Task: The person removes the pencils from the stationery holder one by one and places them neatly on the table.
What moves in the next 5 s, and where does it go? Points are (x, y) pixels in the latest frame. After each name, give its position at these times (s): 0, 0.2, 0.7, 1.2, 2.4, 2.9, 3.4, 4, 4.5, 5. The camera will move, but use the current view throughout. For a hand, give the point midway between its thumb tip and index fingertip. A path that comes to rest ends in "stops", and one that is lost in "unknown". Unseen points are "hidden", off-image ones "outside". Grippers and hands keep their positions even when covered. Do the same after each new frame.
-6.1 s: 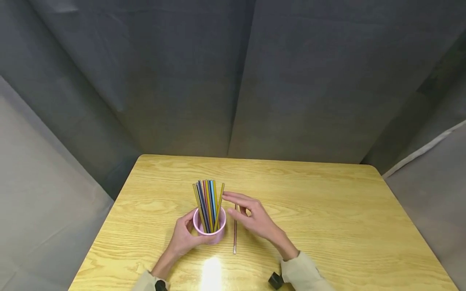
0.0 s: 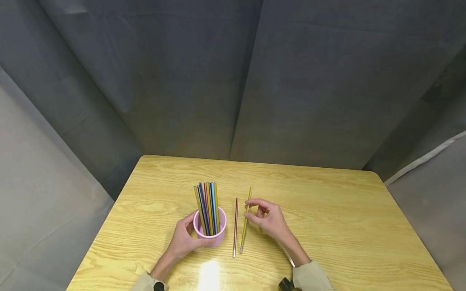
dark yellow pencil: hidden (244, 222) (243, 224) (243, 225) (242, 226) (242, 226) (240, 226) (237, 228) stops

